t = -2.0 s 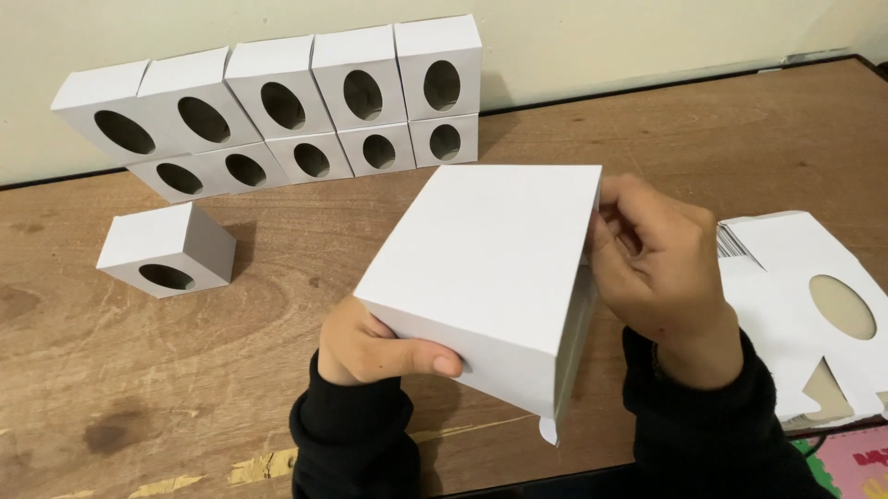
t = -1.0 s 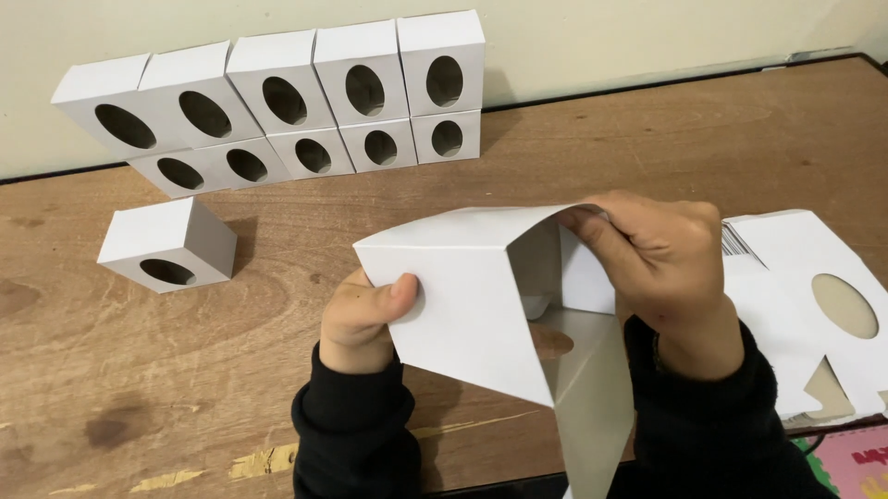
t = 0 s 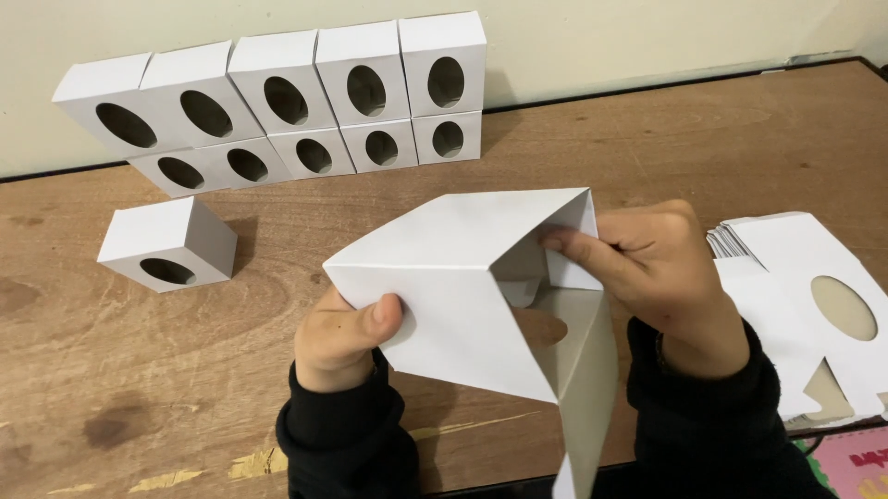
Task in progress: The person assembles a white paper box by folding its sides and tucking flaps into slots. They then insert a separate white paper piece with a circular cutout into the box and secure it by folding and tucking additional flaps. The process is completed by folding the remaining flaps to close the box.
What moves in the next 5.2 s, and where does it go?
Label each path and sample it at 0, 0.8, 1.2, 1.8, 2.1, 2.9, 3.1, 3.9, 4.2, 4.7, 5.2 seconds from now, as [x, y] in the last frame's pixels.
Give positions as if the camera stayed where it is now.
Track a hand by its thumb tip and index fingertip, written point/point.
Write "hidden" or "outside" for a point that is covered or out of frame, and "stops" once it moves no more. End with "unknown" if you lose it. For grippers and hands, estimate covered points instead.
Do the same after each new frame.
white paper box with oval cutout: [479, 298] [464, 311] [485, 272] [490, 244] [507, 216] [495, 225] [500, 236] [533, 231] [548, 253] [538, 294] [530, 316]
left hand: [396, 304]/[443, 251] [403, 375]/[437, 316] [319, 229]/[451, 206] [432, 195]/[443, 204] [497, 218]/[464, 164] [467, 245]/[470, 246] [453, 232]/[469, 243] [447, 223]/[439, 229] [511, 247]/[463, 190] [492, 256]/[493, 203] [485, 258]/[501, 232]
right hand: [552, 235]/[642, 268] [563, 273]/[584, 275] [590, 208]/[570, 205] [552, 213]/[537, 214] [548, 213]/[536, 218] [546, 188]/[531, 210] [525, 188]/[521, 205] [599, 197]/[623, 116] [610, 216]/[646, 155] [616, 212]/[614, 142] [607, 210]/[590, 227]

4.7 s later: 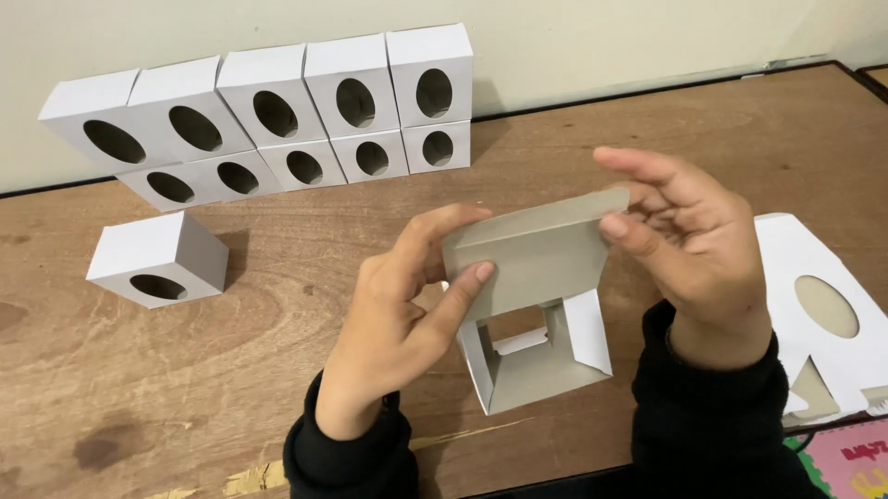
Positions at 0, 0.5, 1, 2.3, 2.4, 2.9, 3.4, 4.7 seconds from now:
white paper box with oval cutout: [530, 305] [523, 327] [505, 321] [471, 298] [455, 289] [498, 243] [500, 229] [486, 221]
left hand: [484, 269]/[484, 217] [477, 273]/[493, 246] [503, 266]/[508, 266] [401, 230]/[380, 218] [394, 228]/[373, 218] [464, 274]/[470, 284] [488, 288]/[429, 151] [414, 258]/[444, 223]
right hand: [604, 222]/[601, 155] [596, 221]/[579, 238] [539, 272]/[531, 233] [537, 283]/[517, 201] [533, 288]/[515, 215] [551, 236]/[542, 205] [576, 223]/[566, 177] [523, 244]/[532, 199]

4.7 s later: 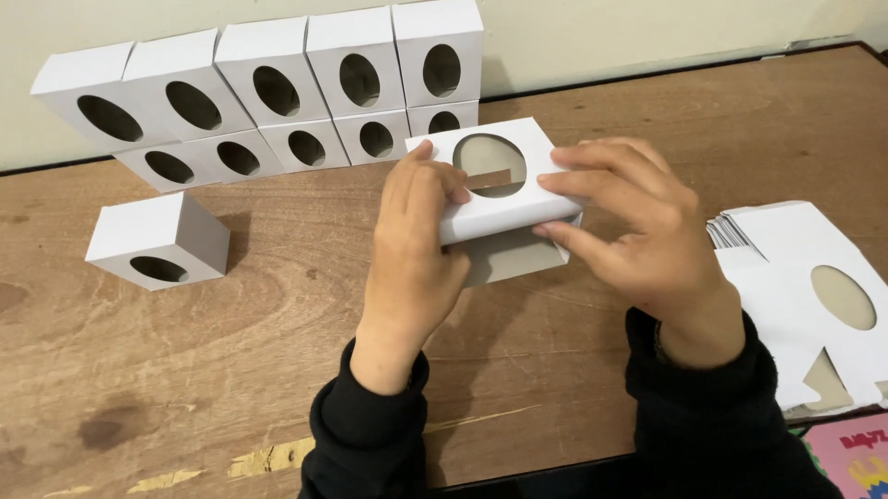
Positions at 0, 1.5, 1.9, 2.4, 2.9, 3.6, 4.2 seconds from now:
white paper box with oval cutout: [497, 205] [519, 237] [510, 207] [525, 168] [544, 210] [526, 192] [537, 205]
left hand: [420, 243]/[453, 207] [477, 228]/[472, 213] [476, 224]/[463, 240] [517, 324]/[463, 232] [551, 330]/[354, 190] [464, 216]/[462, 185] [471, 230]/[489, 194]
right hand: [535, 230]/[546, 183] [553, 243]/[564, 189] [569, 193]/[593, 218] [628, 140]/[643, 162] [612, 157]/[601, 123] [580, 191]/[576, 168] [568, 197]/[566, 194]

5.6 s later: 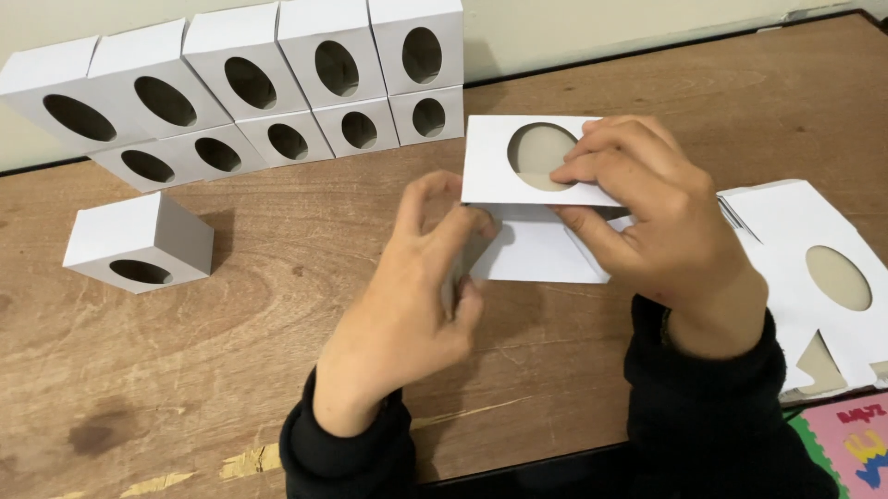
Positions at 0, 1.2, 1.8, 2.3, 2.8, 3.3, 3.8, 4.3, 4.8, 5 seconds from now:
white paper box with oval cutout: [538, 201] [459, 196] [479, 210] [459, 192] [453, 178] [434, 177] [424, 168] [494, 158] [483, 184] [483, 206]
left hand: [472, 282]/[490, 239] [455, 252]/[397, 152] [435, 246]/[367, 148] [445, 220]/[364, 148] [439, 209]/[379, 158] [410, 218]/[349, 168] [404, 191]/[338, 165] [552, 260]/[498, 257] [523, 291]/[499, 278] [548, 307]/[528, 289]
right hand: [557, 199]/[558, 177] [483, 252]/[533, 185] [535, 269]/[550, 190] [574, 174]/[554, 112] [533, 214]/[512, 207] [490, 259]/[489, 203] [495, 273]/[491, 238] [518, 248]/[539, 253] [532, 294]/[532, 268] [539, 269]/[532, 171]

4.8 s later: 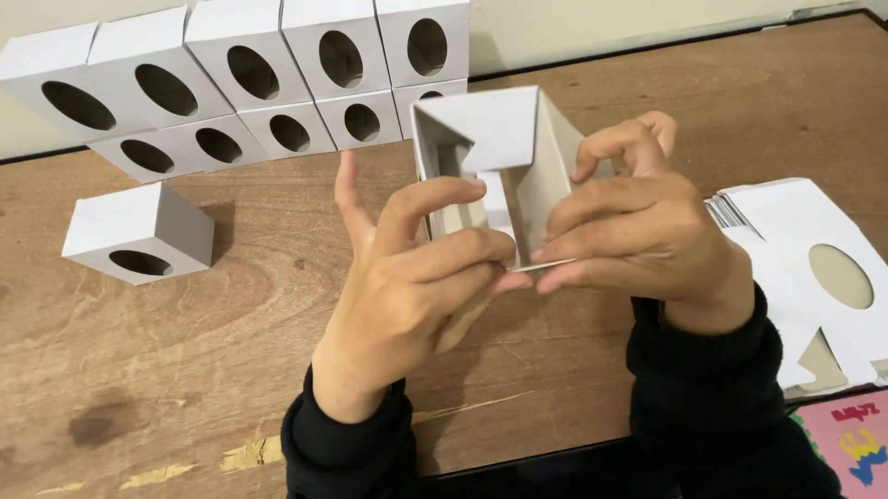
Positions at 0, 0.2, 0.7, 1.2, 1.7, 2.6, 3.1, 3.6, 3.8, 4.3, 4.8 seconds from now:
white paper box with oval cutout: [493, 177] [492, 200] [501, 269] [499, 252] [514, 242] [494, 231] [496, 215] [495, 210] [490, 209] [490, 276] [491, 254]
left hand: [532, 285]/[508, 272] [556, 302]/[536, 284] [569, 351]/[570, 352] [549, 327]/[560, 319] [497, 250]/[474, 146] [476, 190]/[492, 189] [450, 163]/[418, 152] [446, 176]/[441, 152] [442, 183]/[435, 153] [449, 204]/[508, 229] [439, 266]/[453, 186]
right hand: [540, 289]/[540, 263] [547, 264]/[543, 164] [547, 279]/[533, 214] [521, 237]/[544, 193] [554, 174]/[535, 163] [521, 170]/[510, 191] [547, 144]/[558, 169] [548, 144]/[548, 158] [545, 141]/[545, 157] [524, 225]/[501, 204] [537, 173]/[554, 161]

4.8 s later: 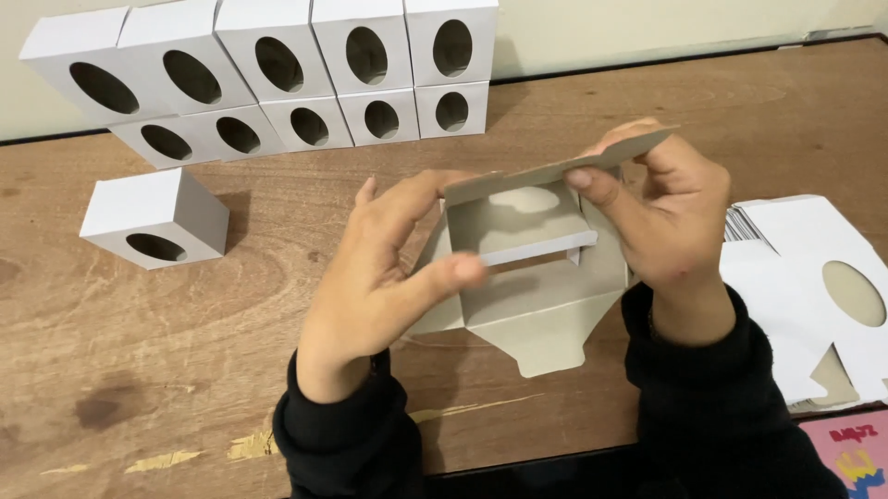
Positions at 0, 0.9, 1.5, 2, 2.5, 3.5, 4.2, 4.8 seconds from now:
white paper box with oval cutout: [524, 252] [516, 245] [524, 266] [510, 244] [501, 259] [560, 216] [549, 250] [547, 236]
left hand: [484, 259]/[491, 184] [490, 178]/[481, 165] [521, 216]/[487, 243] [489, 200]/[477, 231] [466, 198]/[435, 243] [387, 158]/[404, 136] [442, 203]/[453, 181] [520, 221]/[493, 159]
right hand: [571, 175]/[588, 165] [545, 186]/[550, 193] [533, 202]/[531, 220] [542, 188]/[565, 217] [545, 191]/[573, 220] [645, 152]/[768, 83] [597, 173]/[688, 110] [611, 168]/[667, 130]

